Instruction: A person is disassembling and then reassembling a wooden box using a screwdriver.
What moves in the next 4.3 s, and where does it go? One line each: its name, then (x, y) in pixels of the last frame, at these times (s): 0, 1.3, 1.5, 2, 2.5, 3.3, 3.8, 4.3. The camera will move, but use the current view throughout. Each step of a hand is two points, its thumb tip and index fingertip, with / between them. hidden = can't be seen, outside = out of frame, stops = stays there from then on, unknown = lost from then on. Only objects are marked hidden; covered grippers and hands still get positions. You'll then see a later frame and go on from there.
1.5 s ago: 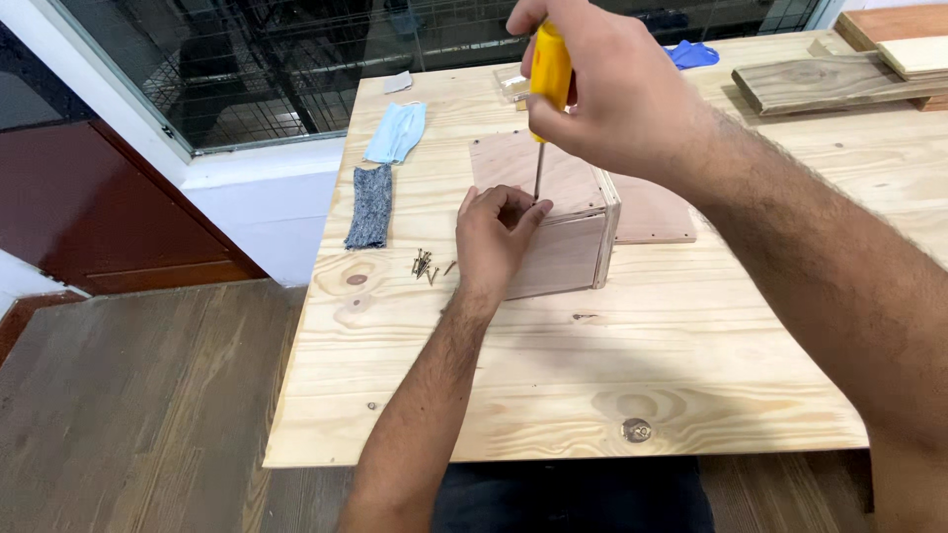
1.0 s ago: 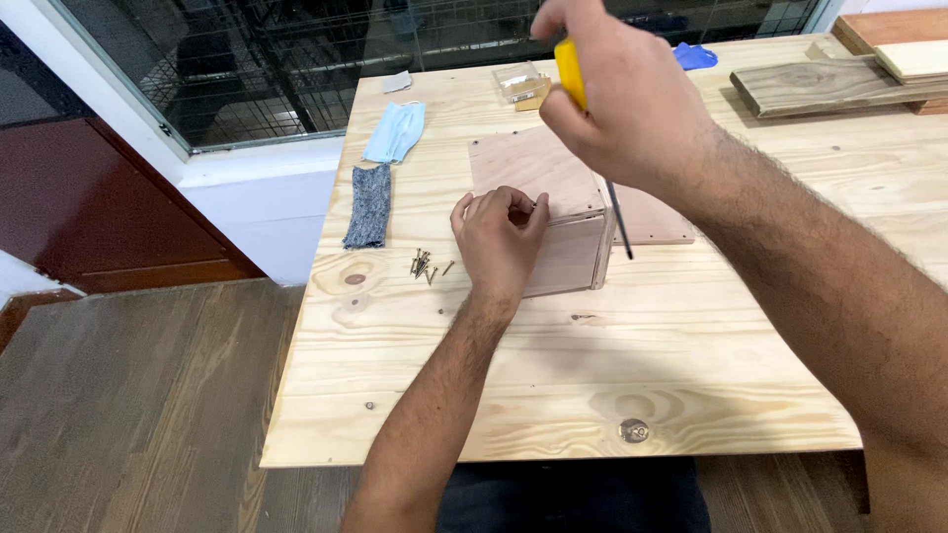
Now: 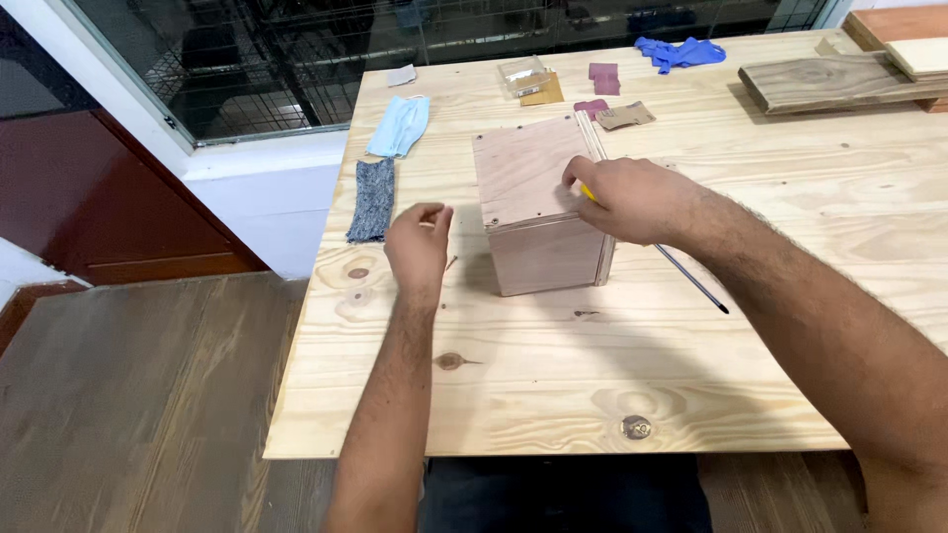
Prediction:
yellow-handled screwdriver: (643, 237) (495, 142) (486, 147) (458, 161) (478, 158) (475, 155) (484, 152) (486, 153)
left hand: (451, 214)/(443, 212) (503, 252)/(501, 246) (502, 252)/(503, 251) stops
right hand: (587, 208)/(580, 188) (476, 75)/(487, 72) (461, 101)/(468, 76) (427, 138)/(434, 116) (464, 116)/(420, 83) (447, 134)/(467, 104) (465, 128)/(475, 108) (479, 134)/(464, 100)

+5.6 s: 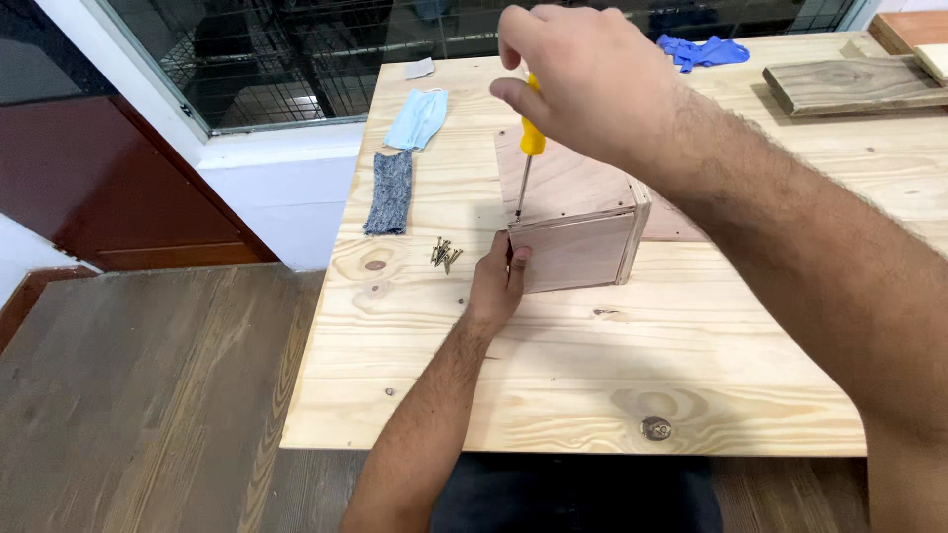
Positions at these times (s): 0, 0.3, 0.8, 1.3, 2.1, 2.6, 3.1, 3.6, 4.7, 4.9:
yellow-handled screwdriver: (533, 132) (527, 130) (535, 114) (708, 197) (667, 307) (667, 310) (670, 305) (670, 306) (664, 308) (650, 327)
left hand: (523, 250)/(520, 252) (522, 250)/(522, 236) (519, 212)/(523, 200) (532, 207)/(518, 211) (530, 202)/(528, 199) (533, 200)/(516, 200) (532, 192)/(513, 202) (527, 207)/(517, 198) (500, 225)/(497, 235) (486, 206)/(494, 205)
right hand: (499, 94)/(518, 66) (498, 89)/(519, 65) (508, 96)/(525, 45) (714, 148)/(725, 111) (627, 269)/(628, 247) (626, 269)/(629, 249) (627, 272)/(628, 249) (626, 270)/(630, 250) (620, 267)/(633, 265) (612, 273)/(615, 274)

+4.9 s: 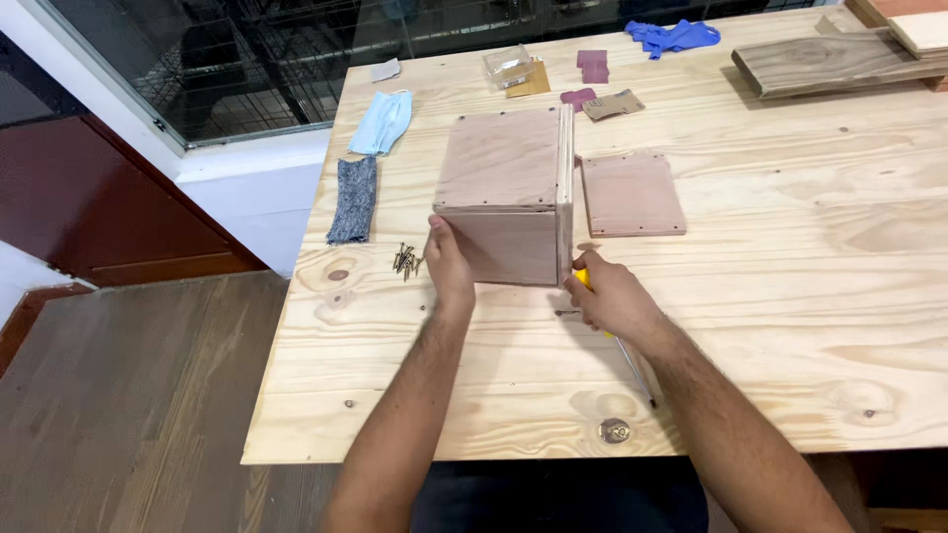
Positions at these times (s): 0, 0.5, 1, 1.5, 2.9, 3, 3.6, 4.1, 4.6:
yellow-handled screwdriver: (607, 329) (658, 223) (632, 229) (626, 225) (615, 221) (614, 220) (618, 216) (617, 223) (619, 215)
plywood box: (507, 200) (502, 191) (481, 188) (473, 186) (461, 189) stops
left hand: (431, 215)/(447, 211) (447, 213)/(453, 207) (434, 216)/(436, 219) (432, 215)/(432, 220) stops
right hand: (566, 275)/(571, 275) (721, 192)/(696, 211) (694, 204)/(674, 219) (687, 204)/(668, 214) (668, 197)/(656, 206) (661, 198)/(654, 201) (679, 196)/(653, 200) (664, 204)/(653, 201) (650, 214)/(659, 193)

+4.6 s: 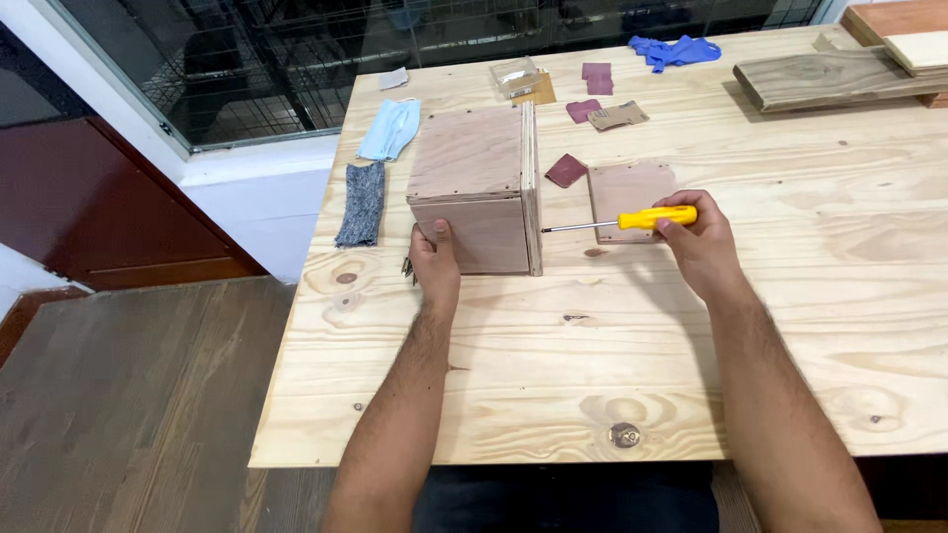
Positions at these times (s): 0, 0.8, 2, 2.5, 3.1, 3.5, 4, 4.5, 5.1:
yellow-handled screwdriver: (628, 221) (628, 222) (639, 224) (625, 235) stops
right hand: (659, 220)/(667, 200) (662, 219)/(662, 203) (680, 205)/(677, 203) (660, 215)/(660, 217) (660, 216)/(659, 218) (660, 217)/(661, 219) (661, 217)/(660, 218) (659, 222)/(654, 219) (652, 225)/(652, 224)

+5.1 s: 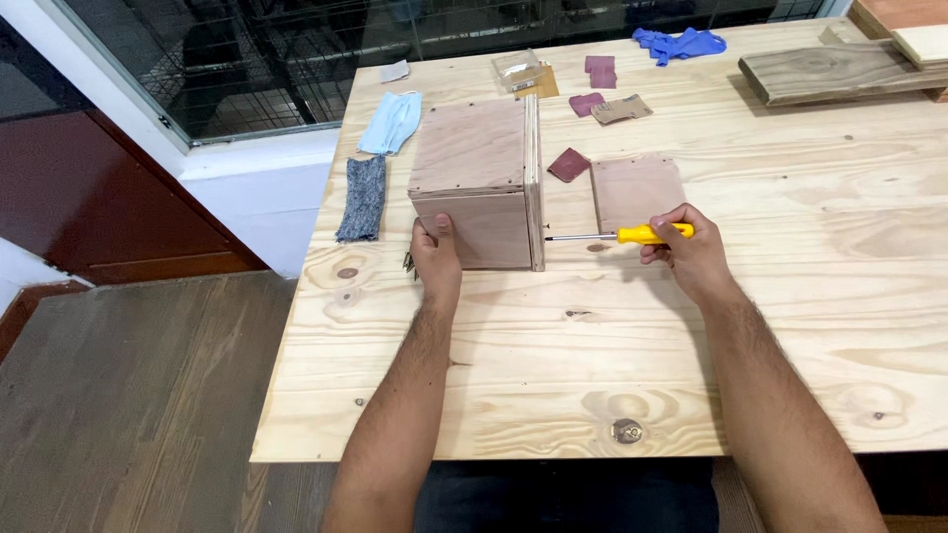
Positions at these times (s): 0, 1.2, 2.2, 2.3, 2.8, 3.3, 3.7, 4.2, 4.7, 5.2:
right hand: (656, 221)/(656, 220) (658, 221)/(648, 226) (660, 214)/(651, 237) (656, 218)/(651, 242) (664, 214)/(661, 248) (657, 207)/(657, 238) (633, 233)/(638, 257) (635, 233)/(645, 265) (639, 227)/(652, 254) (632, 231)/(638, 225)

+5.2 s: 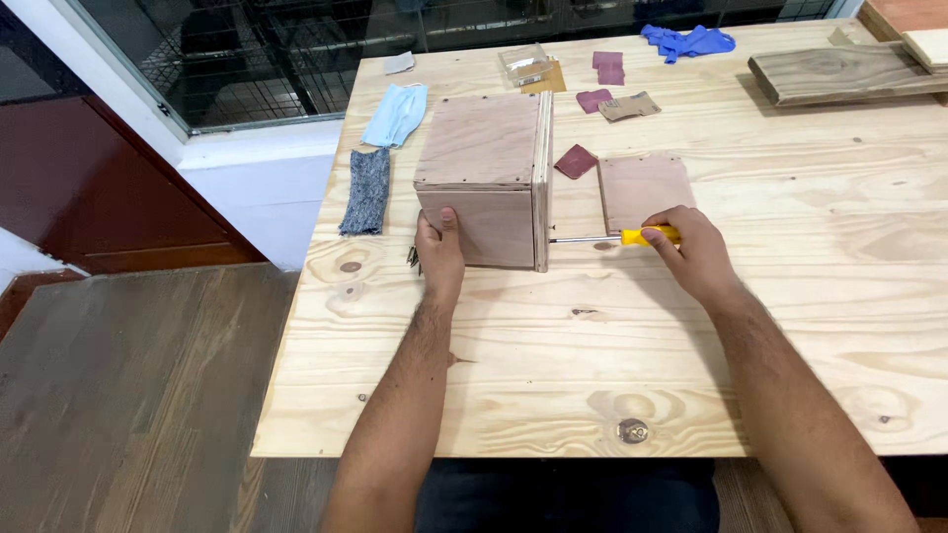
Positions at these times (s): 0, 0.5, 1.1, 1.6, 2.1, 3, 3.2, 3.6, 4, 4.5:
right hand: (642, 230)/(647, 224) (675, 206)/(664, 222) (669, 210)/(666, 234) (654, 229)/(655, 254) (657, 220)/(665, 247) (643, 231)/(665, 243) (634, 239)/(653, 275) (642, 233)/(663, 250) (644, 229)/(667, 249) (635, 236)/(659, 268)

